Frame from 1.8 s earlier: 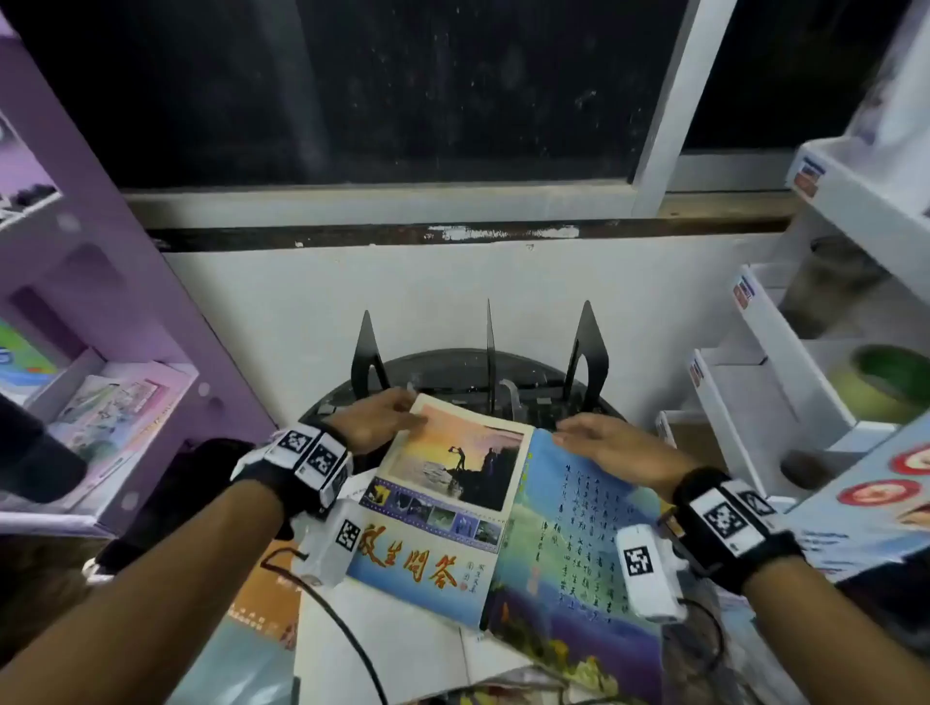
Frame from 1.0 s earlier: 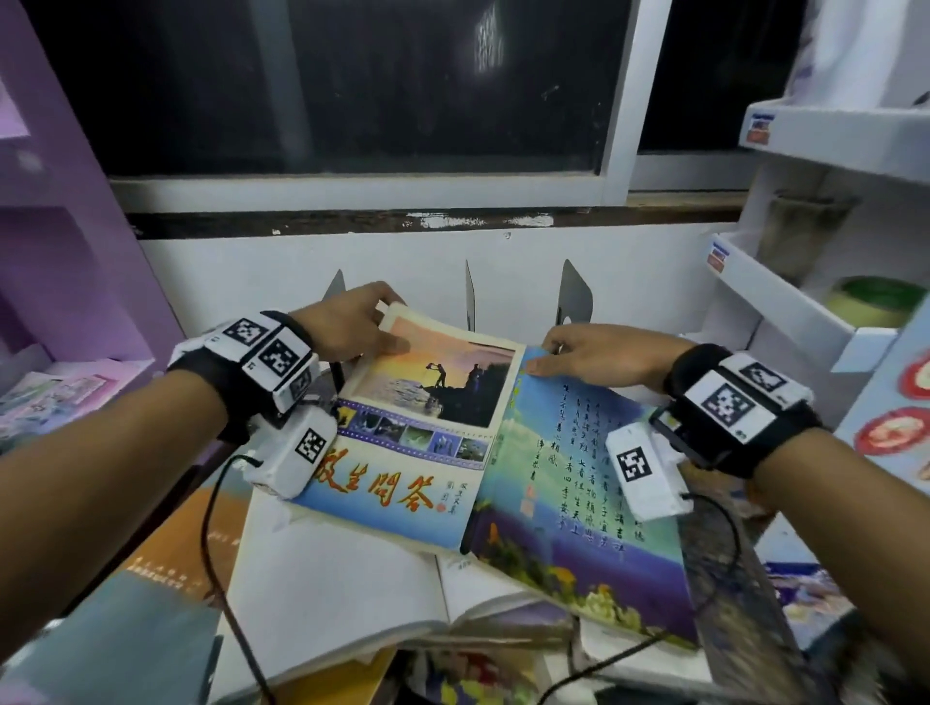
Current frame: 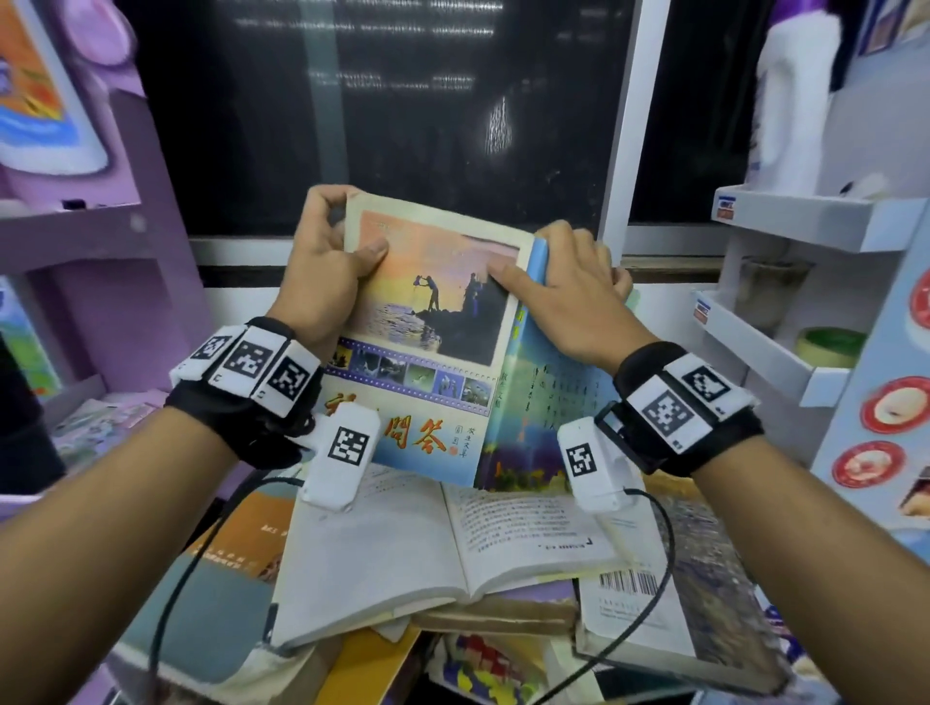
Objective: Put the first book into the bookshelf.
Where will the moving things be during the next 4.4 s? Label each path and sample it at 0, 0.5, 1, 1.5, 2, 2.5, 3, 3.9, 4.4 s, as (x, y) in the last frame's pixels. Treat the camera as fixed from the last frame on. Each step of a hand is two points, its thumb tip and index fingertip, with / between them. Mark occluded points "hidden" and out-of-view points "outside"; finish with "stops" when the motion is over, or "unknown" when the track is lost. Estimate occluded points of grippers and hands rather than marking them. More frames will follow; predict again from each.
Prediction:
blue paperback with sunset picture: (458, 349) (450, 355) (450, 361) (449, 363) (430, 354) (427, 349) (430, 328) (405, 349) (384, 370)
left hand: (379, 242)/(364, 207) (397, 270)/(381, 237) (421, 273)/(407, 236) (408, 255)/(417, 235) (403, 252)/(399, 223) (417, 243)/(420, 216) (387, 251)/(392, 245) (364, 330)/(375, 321) (364, 326)/(376, 320)
right hand: (494, 259)/(533, 260) (472, 282)/(523, 248) (465, 295)/(492, 240) (449, 285)/(474, 233) (437, 294)/(439, 239) (450, 298)/(430, 241) (454, 274)/(440, 228) (414, 308)/(412, 296) (371, 340)/(378, 318)

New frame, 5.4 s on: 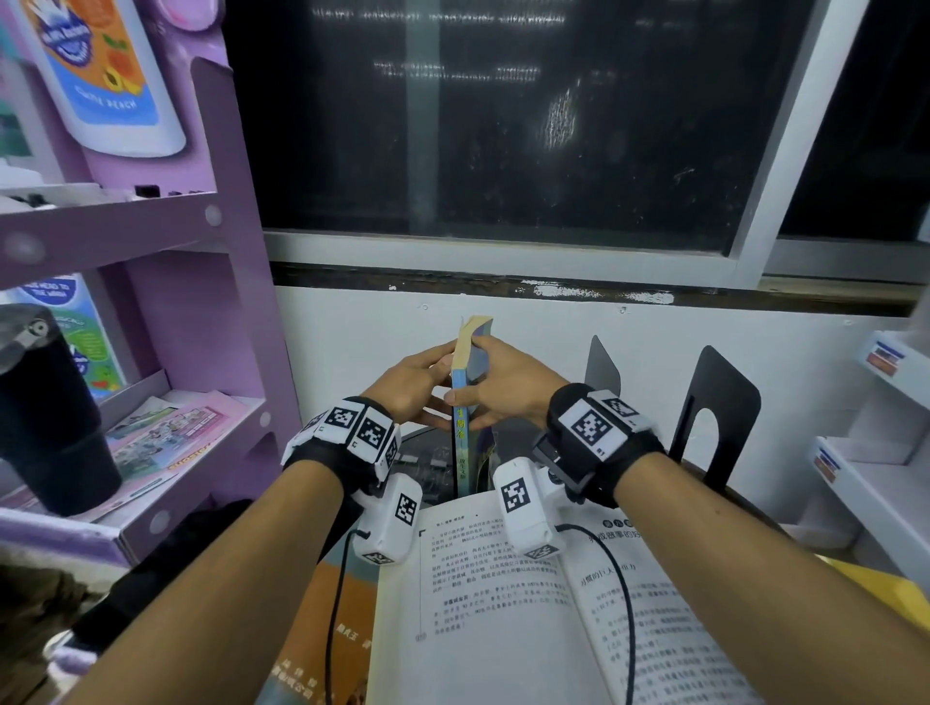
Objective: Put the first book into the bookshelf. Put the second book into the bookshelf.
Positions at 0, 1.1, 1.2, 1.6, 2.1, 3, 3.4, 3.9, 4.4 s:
blue paperback with sunset picture: (466, 407) (491, 417) stops
pale yellow paperback: (567, 599) (567, 599) (567, 599) (560, 601) (560, 602) (570, 593) (584, 511) (592, 473) (617, 505)
left hand: (458, 351)/(470, 345) (463, 432)/(458, 440) (470, 447)/(464, 451) (478, 515)/(467, 515) (470, 549)/(473, 505) (473, 485)/(457, 482) (488, 401)/(472, 388) (522, 358)/(509, 340) (590, 327)/(598, 327)
right hand: (444, 400)/(456, 349) (541, 454)/(545, 437) (569, 471)/(573, 458) (642, 519)/(649, 496) (642, 530)/(649, 491) (691, 504)/(695, 468) (735, 419)/(747, 374) (739, 363)/(765, 320) (711, 393)/(745, 332)

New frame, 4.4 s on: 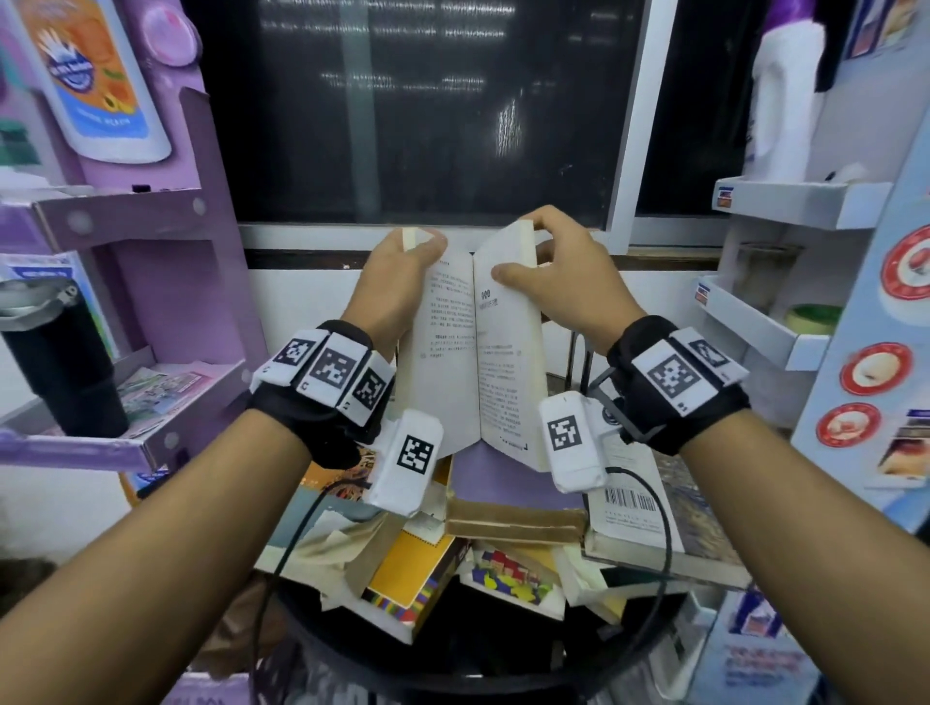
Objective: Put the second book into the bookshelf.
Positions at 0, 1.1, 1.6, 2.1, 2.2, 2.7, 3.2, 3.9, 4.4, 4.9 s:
pale yellow paperback: (475, 346) (449, 362) (475, 353) (505, 352) (501, 352) (501, 361) (490, 358) (464, 316) (448, 309) (438, 331)
left hand: (439, 234)/(447, 237) (441, 248)/(435, 249) (427, 259)/(438, 249) (467, 262)/(452, 248) (465, 260)/(449, 249) (477, 252)/(469, 248) (458, 259)/(462, 253) (404, 291)/(398, 285) (409, 292)/(406, 285) (400, 296)/(406, 288)
right hand: (495, 261)/(511, 232) (440, 329)/(471, 264) (491, 305)/(528, 230) (508, 305)/(552, 259) (501, 304)/(547, 257) (506, 308)/(512, 254) (497, 306)/(484, 259) (478, 262)/(479, 230) (451, 265)/(460, 233) (441, 296)/(447, 266)

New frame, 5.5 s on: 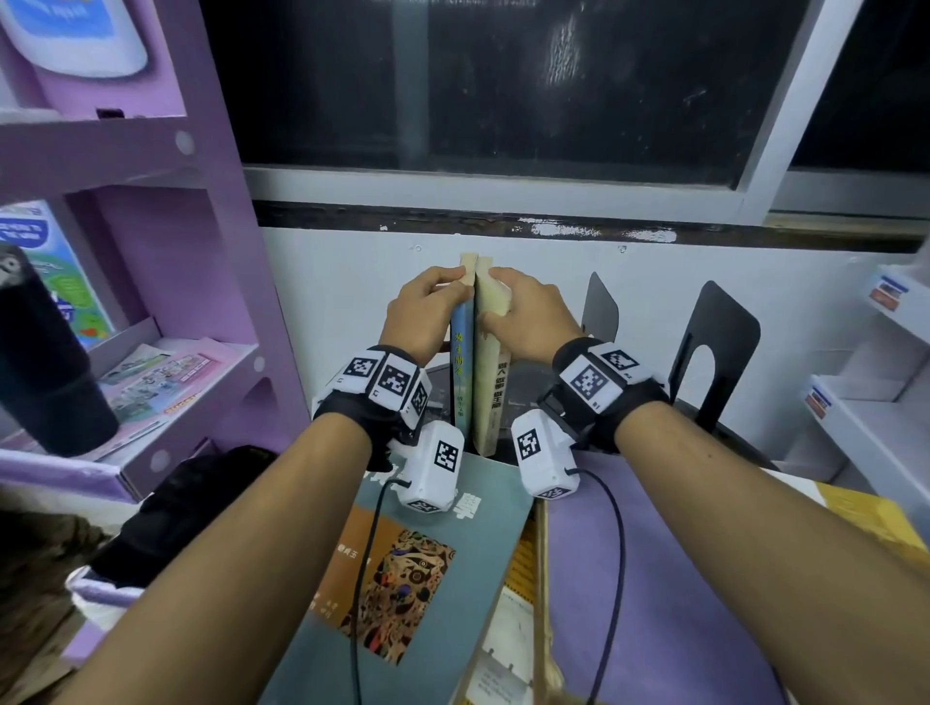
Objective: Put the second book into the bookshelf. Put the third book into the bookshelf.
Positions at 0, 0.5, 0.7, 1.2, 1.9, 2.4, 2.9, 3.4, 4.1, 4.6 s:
thick gray-green and orange book: (407, 581) (407, 581) (407, 581) (407, 581) (407, 581) (407, 581) (380, 565) (380, 565) (374, 512) (377, 477)
left hand: (464, 287)/(471, 274) (465, 287)/(468, 273) (462, 290)/(467, 274) (461, 290)/(465, 274) (466, 318)/(447, 307) (394, 431)/(382, 430) (375, 507)/(344, 496) (368, 520)/(341, 491) (352, 474)/(321, 445) (323, 453)/(311, 361)
right hand: (481, 313)/(489, 267) (465, 345)/(479, 286) (462, 345)/(477, 282) (463, 346)/(479, 286) (467, 357)/(491, 301) (436, 449)/(473, 390) (436, 519)/(485, 456) (469, 537)/(496, 478) (464, 453)/(462, 360) (456, 378)/(438, 283)

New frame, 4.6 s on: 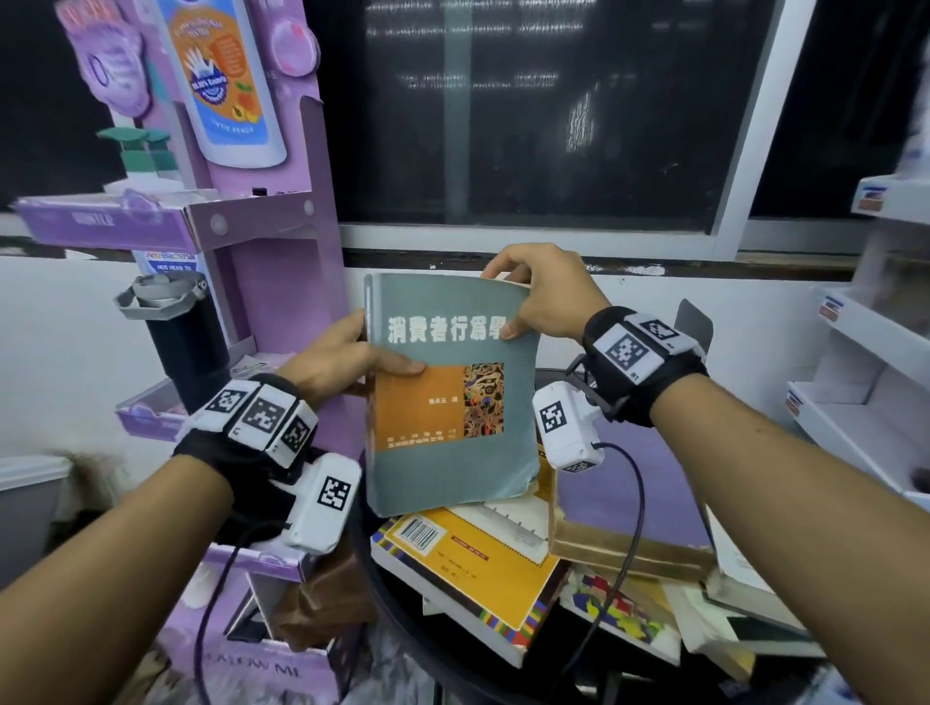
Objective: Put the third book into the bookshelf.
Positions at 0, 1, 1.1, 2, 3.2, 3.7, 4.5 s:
thick gray-green and orange book: (450, 392) (466, 406) (466, 407) (489, 419) (515, 382) (565, 324) (588, 303)
left hand: (425, 369)/(412, 327) (403, 291)/(452, 292) (400, 294)/(450, 296) (476, 345)/(455, 288) (498, 266)/(480, 249) (486, 240)/(486, 240) (533, 303)/(513, 285)
right hand: (497, 336)/(487, 281) (487, 312)/(508, 291) (486, 307)/(500, 289) (464, 311)/(479, 303) (522, 309)/(533, 255) (577, 246)/(595, 193) (598, 239)/(610, 210)

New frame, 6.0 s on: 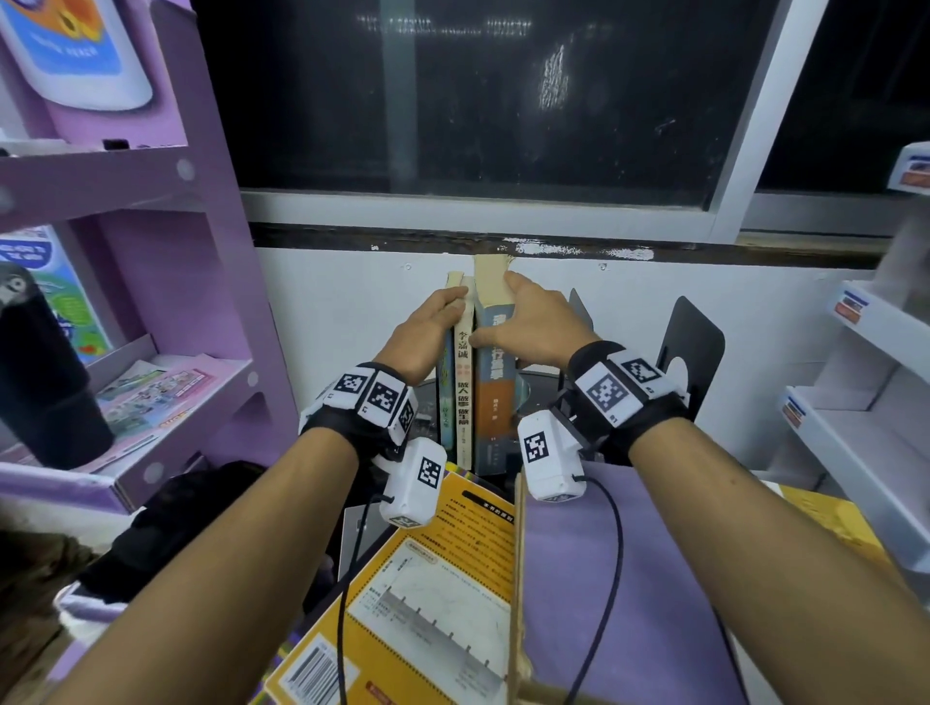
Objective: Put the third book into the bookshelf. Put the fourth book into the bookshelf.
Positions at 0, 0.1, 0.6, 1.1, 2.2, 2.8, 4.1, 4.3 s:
thick gray-green and orange book: (494, 366) (494, 368) (488, 371) (486, 371) (553, 470) stops
thick purple book: (618, 589) (618, 589) (618, 589) (618, 589) (618, 589) (618, 589) (602, 556) (592, 522)
left hand: (463, 300)/(476, 292) (466, 305)/(477, 293) (463, 307)/(472, 288) (460, 306)/(466, 287) (461, 362)/(436, 340) (574, 481)/(531, 466) (546, 508)/(521, 378) (540, 482)/(507, 335)
right hand: (469, 333)/(489, 294) (468, 354)/(494, 288) (459, 356)/(493, 279) (458, 356)/(492, 277) (554, 429)/(565, 390) (607, 507)/(620, 450) (611, 499)/(604, 419) (610, 452)/(610, 383)

